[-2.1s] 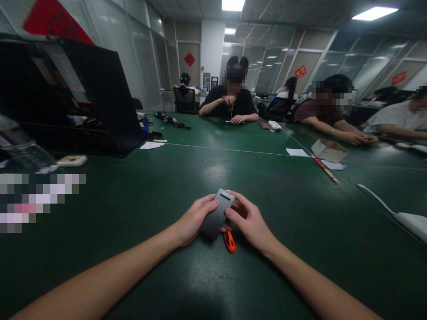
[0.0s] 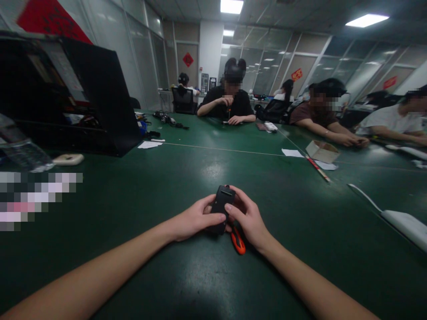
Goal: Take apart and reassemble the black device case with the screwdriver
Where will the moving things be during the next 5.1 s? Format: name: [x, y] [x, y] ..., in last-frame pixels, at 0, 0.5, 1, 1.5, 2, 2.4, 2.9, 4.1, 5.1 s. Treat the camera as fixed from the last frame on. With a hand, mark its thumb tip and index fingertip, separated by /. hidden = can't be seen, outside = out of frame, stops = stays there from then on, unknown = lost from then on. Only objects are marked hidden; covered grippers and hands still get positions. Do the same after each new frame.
black device case body: [221, 212] [205, 189] [203, 187] [202, 183] [199, 180] stops
black case cover plate: [222, 207] [205, 186] [203, 184] [201, 180] [200, 179] [200, 181] [198, 181] [197, 180] [201, 184]
orange and black screwdriver: [236, 236] [236, 236] [239, 193] [233, 190] [222, 230] [225, 233] [225, 234] [225, 220] [231, 223]
left hand: [227, 216]/[232, 200] [214, 195]/[211, 185] [213, 190]/[207, 183] [212, 194]/[206, 183] [210, 196]/[204, 179] [209, 197]/[203, 178] [207, 197]/[202, 177] [205, 193]/[198, 171] [207, 197]/[199, 173]
right hand: [226, 204]/[226, 188] [222, 218]/[223, 199] [240, 193]/[239, 186] [240, 188]/[233, 188] [224, 227]/[216, 234] [227, 230]/[218, 240] [228, 232]/[218, 243] [223, 212]/[216, 223] [224, 208]/[219, 224]

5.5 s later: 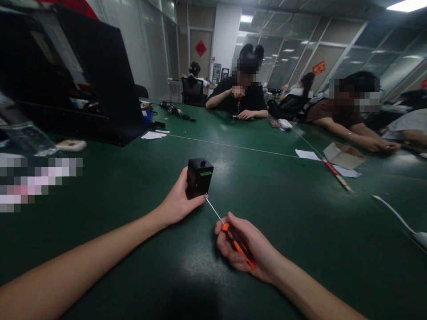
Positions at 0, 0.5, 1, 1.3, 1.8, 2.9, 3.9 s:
black device case body: [199, 178] [203, 181] [203, 181] stops
black case cover plate: [202, 182] [207, 187] [208, 187] [210, 187] stops
right hand: [223, 216]/[217, 229] [222, 223]/[211, 222] [222, 225]/[211, 221] [223, 222]/[212, 217] stops

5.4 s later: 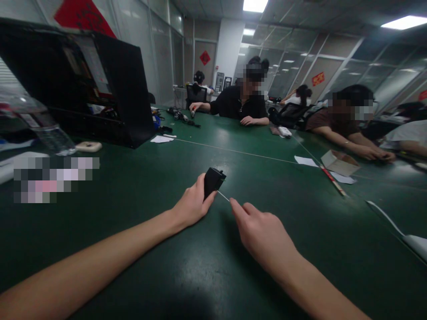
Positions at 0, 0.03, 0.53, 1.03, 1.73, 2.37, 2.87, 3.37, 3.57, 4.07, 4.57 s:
black device case body: [213, 182] [213, 181] [209, 181] [208, 184] [198, 179] [197, 177] [196, 176] [194, 177] [193, 178] [194, 178] [210, 188]
black case cover plate: [218, 185] [217, 184] [214, 183] [209, 183] [199, 177] [200, 176] [201, 174] [196, 176] [195, 177] [195, 176] [210, 188]
orange and black screwdriver: [236, 205] [237, 207] [236, 215] [242, 194] [225, 205] [222, 219] [221, 210] [221, 215] [220, 215] [224, 207] [228, 210]
left hand: [214, 192]/[208, 174] [214, 191]/[208, 174] [211, 189]/[207, 173] [209, 180]/[211, 182] [204, 177]/[203, 176] unknown
right hand: [238, 216]/[226, 203] [241, 216]/[227, 201] [231, 205]/[218, 203] [239, 198]/[236, 186] [230, 210]/[224, 202] [216, 210]/[207, 213] [226, 216]/[217, 206] [214, 215]/[210, 211] [215, 214]/[211, 209] [223, 212]/[220, 204] [223, 210]/[219, 202]

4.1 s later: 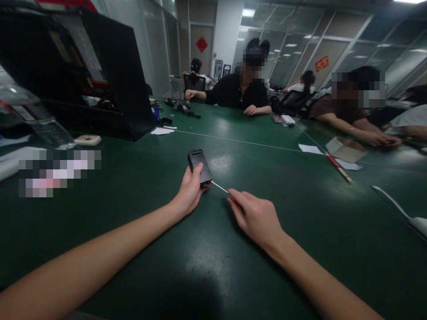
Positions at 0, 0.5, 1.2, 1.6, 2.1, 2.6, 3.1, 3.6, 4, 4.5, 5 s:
black device case body: [199, 168] [216, 178] [217, 183] [219, 183] [217, 186] [219, 190] [214, 188] [217, 190] [216, 185] [221, 192] [219, 192]
black case cover plate: [201, 166] [217, 177] [219, 181] [221, 182] [250, 178] [238, 186] [243, 187] [246, 184] [256, 178] [232, 193] [227, 192]
orange and black screwdriver: [232, 196] [236, 198] [236, 191] [237, 195] [254, 213] [252, 198] [258, 208] stops
left hand: [203, 162]/[204, 166] [220, 173]/[221, 175] [222, 180]/[220, 178] [225, 183]/[223, 179] [223, 180]/[228, 183] [226, 185]/[230, 184] [217, 180]/[224, 181] [218, 178]/[223, 178] [212, 174]/[222, 175] [226, 184]/[224, 172] [227, 189]/[220, 174]
right hand: [231, 201]/[227, 194] [231, 198]/[226, 192] [233, 193]/[227, 180] [227, 194]/[227, 191] [246, 183]/[244, 182] [236, 191]/[238, 194] [243, 194]/[253, 188] [255, 184]/[251, 178] [257, 183]/[256, 176] [233, 196]/[232, 178] [228, 201]/[226, 178]

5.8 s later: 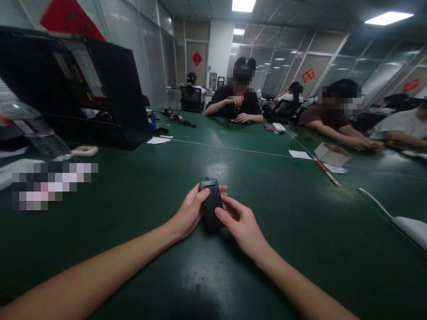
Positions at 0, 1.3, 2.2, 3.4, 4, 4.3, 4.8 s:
black device case body: [211, 204] [220, 190] [219, 188] [206, 194] stops
black case cover plate: [213, 204] [220, 189] [220, 189] [207, 193] stops
orange and black screwdriver: [245, 211] [245, 211] [245, 211] [234, 212] [255, 197] [250, 203] [249, 205]
left hand: [211, 188]/[217, 183] [226, 207]/[228, 191] [225, 207]/[228, 190] [213, 184]/[214, 187] [216, 185]/[214, 185] stops
right hand: [215, 209]/[212, 196] [224, 203]/[225, 185] [226, 204]/[224, 185] [230, 218]/[230, 208] [262, 202]/[270, 189] [259, 209]/[262, 197] [256, 211]/[256, 199]

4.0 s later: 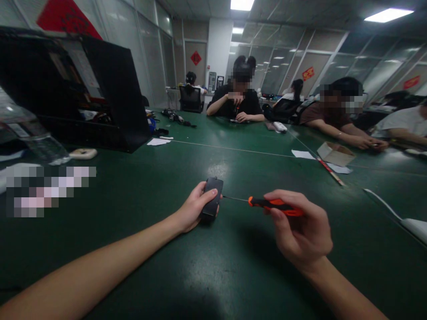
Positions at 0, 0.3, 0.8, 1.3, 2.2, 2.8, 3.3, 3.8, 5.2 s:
orange and black screwdriver: [263, 203] [259, 210] [256, 212] [259, 205] [255, 222] [255, 220] [249, 222] [248, 220] [245, 221]
right hand: [270, 209]/[280, 196] [267, 216]/[272, 204] [264, 218]/[266, 207] [269, 207]/[277, 193] [266, 230]/[269, 217] [265, 226]/[262, 215] [254, 227]/[263, 211] [245, 226]/[263, 218] [240, 224]/[272, 218]

